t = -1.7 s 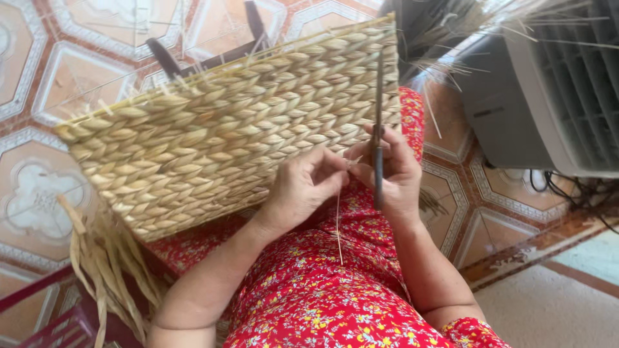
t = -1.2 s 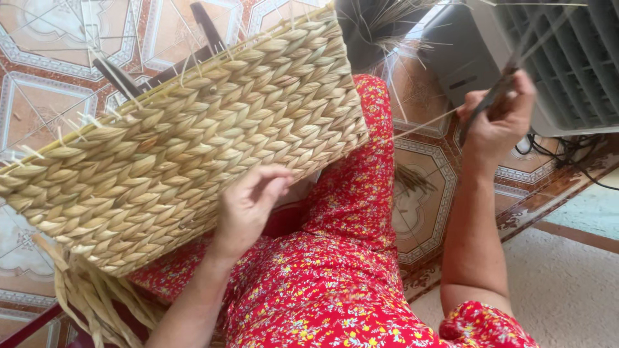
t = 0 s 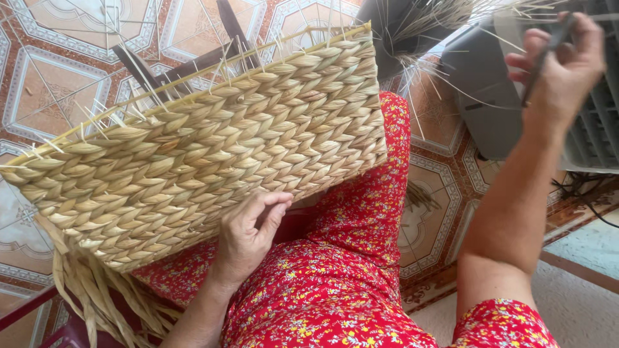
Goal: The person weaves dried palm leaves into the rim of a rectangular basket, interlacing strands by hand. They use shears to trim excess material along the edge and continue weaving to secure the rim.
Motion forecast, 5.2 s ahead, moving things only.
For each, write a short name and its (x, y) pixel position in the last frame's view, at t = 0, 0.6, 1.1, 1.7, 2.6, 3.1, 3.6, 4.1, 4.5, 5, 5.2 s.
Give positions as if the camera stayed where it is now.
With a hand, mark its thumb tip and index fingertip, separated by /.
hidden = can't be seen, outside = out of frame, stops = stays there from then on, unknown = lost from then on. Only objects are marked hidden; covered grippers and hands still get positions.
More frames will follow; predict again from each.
woven rectangular basket: (208, 150) (213, 146) (212, 150) (212, 150) (205, 152) (207, 150) (206, 155) (186, 159) (192, 163) (199, 163) (200, 164)
metal shears with dark handles: (553, 46) (572, 56) (575, 67) (481, 81) (468, 55) (503, 88) (439, 44) (377, 33) (410, 27) (371, 36) (371, 34)
left hand: (285, 205)/(286, 197) (296, 210)/(298, 201) (297, 181)/(299, 171) (292, 193)/(296, 185) (292, 190)/(293, 183) (289, 191)/(291, 180) (300, 186)/(302, 177) (266, 104)/(261, 90) (333, 20)/(325, 0) (327, 8)/(320, 7) outside
right hand: (534, 43)/(564, 20) (566, 90)/(557, 71) (532, 95)/(558, 65) (477, 100)/(492, 80) (460, 70)/(474, 58) (489, 110)/(513, 96) (452, 98)/(454, 36) (403, 77)/(390, 24) (434, 79)/(417, 20) (400, 74)/(382, 25) (407, 66)/(394, 23)

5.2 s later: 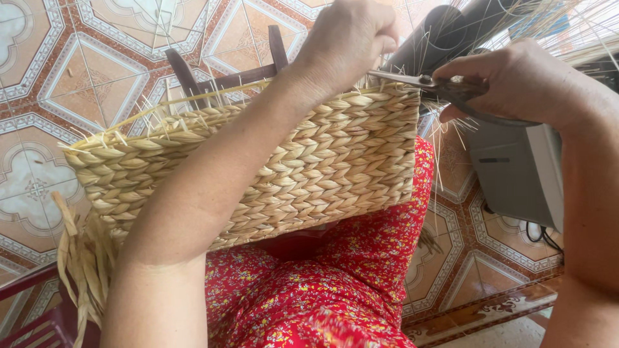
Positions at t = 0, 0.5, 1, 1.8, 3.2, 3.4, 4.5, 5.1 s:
woven rectangular basket: (251, 169) (251, 174) (252, 171) (248, 175) (260, 169) (264, 165) (259, 174) (251, 167)
metal shears with dark handles: (427, 82) (406, 90) (393, 91) (369, 91) (343, 83) (326, 90) (247, 106) (254, 86)
left hand: (394, 43)/(388, 42) (350, 81)/(341, 74) (341, 42)/(332, 41) (325, 84)/(319, 81) unknown
right hand: (456, 117)/(450, 77) (427, 137)/(421, 82) (419, 126)/(409, 83) (393, 118)/(380, 82) (356, 122)/(341, 77) (346, 126)/(338, 82) (270, 144)/(266, 101) (273, 130)/(265, 81)

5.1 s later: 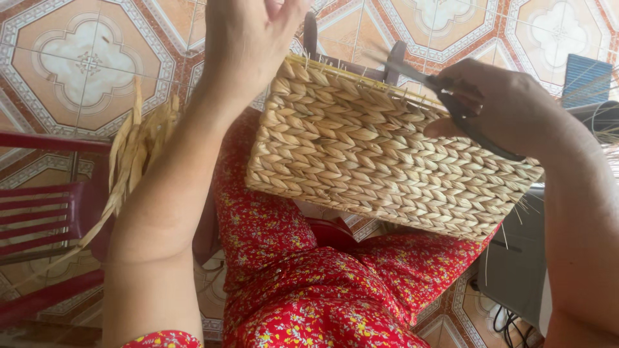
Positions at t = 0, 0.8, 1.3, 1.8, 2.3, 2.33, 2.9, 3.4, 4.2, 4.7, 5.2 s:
woven rectangular basket: (387, 150) (386, 152) (392, 154) (404, 152) (406, 154) (407, 154) (412, 159) (409, 161) (399, 164) (393, 162) (391, 162)
metal shears with dark handles: (433, 83) (359, 67) (377, 63) (338, 148) (326, 116) (325, 120) (388, 168) (385, 150) (454, 189) (447, 162) (507, 202)
left hand: outside/(289, 3) (302, 62)/(281, 58) (303, 64)/(288, 44) (324, 71)/(321, 71) (328, 74)/(315, 79) (328, 74)/(314, 79) (397, 104)/(384, 100) (386, 107)/(373, 101) (434, 116)/(432, 99) (453, 135)/(423, 128) (446, 134)/(439, 130)
right hand: (427, 129)/(440, 84) (365, 112)/(379, 69) (378, 91)/(386, 61) (350, 149)/(348, 117) (343, 141)/(342, 98) (343, 141)/(341, 97) (403, 168)/(407, 144) (397, 164)/(398, 132) (463, 185)/(475, 166) (455, 184)/(470, 149) (510, 199)/(528, 186)

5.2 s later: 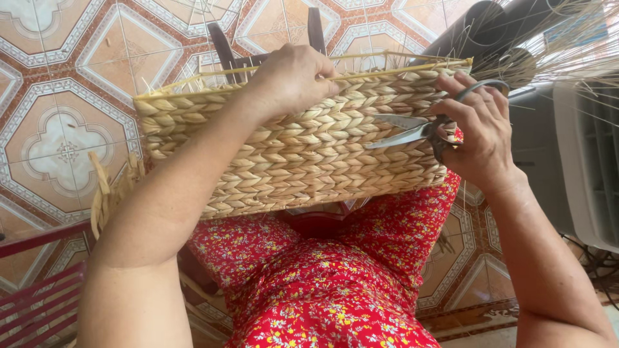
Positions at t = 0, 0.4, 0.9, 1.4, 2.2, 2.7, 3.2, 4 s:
woven rectangular basket: (305, 140) (298, 140) (301, 140) (300, 141) (317, 140) (307, 139) (316, 148) (296, 148)
metal shears with dark handles: (429, 130) (404, 115) (452, 118) (324, 141) (469, 155) (464, 170) (409, 211) (329, 242)
left hand: (339, 91)/(337, 89) (341, 88)/(336, 86) (312, 83)/(327, 78) (317, 80)/(326, 75) (294, 109)/(294, 85) (238, 124)/(234, 120) (225, 142)/(217, 150) (273, 234)/(265, 242)
right hand: (435, 125)/(436, 105) (416, 127)/(414, 90) (430, 135)/(453, 106) (346, 140)/(325, 116) (438, 164)/(468, 143) (433, 175)/(457, 157) (388, 233)/(397, 205) (331, 272)/(324, 234)

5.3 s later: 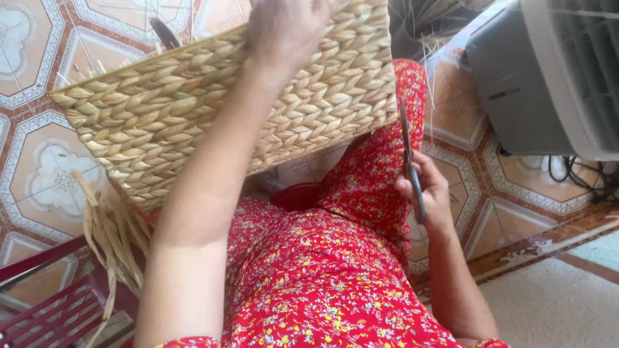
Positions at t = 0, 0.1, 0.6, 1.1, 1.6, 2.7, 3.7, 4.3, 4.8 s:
woven rectangular basket: (242, 106) (241, 104) (231, 82) (269, 137) (238, 137) (245, 139) (241, 141) (246, 140) (208, 154)
metal shears with dark handles: (409, 162) (410, 164) (444, 122) (415, 82) (392, 91) (400, 125) (395, 127) (396, 132) (394, 113)
right hand: (396, 182)/(404, 151) (397, 180)/(405, 150) (432, 141)/(439, 112) (405, 103)/(412, 68) (365, 137)/(380, 83) (373, 163)/(388, 113) (371, 164)/(386, 115) (373, 170)/(387, 118) (382, 140)/(381, 110)

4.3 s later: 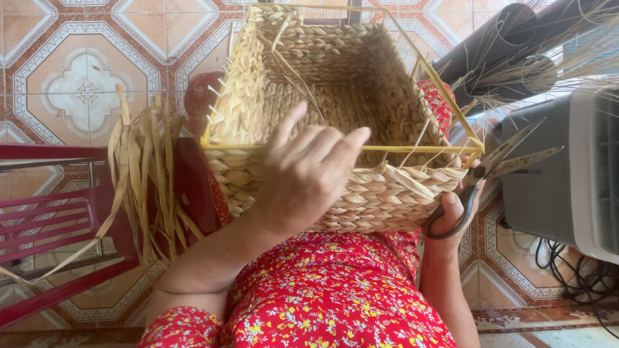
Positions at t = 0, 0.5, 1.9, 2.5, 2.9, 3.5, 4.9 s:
woven rectangular basket: (334, 126) (292, 126) (361, 118) (374, 128) (368, 116) (373, 108) (341, 104)
metal shears with dark handles: (480, 171) (476, 154) (567, 147) (528, 197) (508, 186) (512, 181) (559, 95)
left hand: (364, 142)/(366, 127) (288, 120)/(308, 126) outside/(235, 18) (221, 7)/(245, 3) (230, 46)/(254, 38) (236, 53)/(248, 37) (24, 6)/(74, 29)
right hand: (449, 196)/(469, 156) (458, 173)/(461, 147) (528, 146)/(553, 123) (477, 195)/(516, 169) (453, 192)/(500, 164) (455, 184)/(502, 160) (512, 100)/(531, 87)

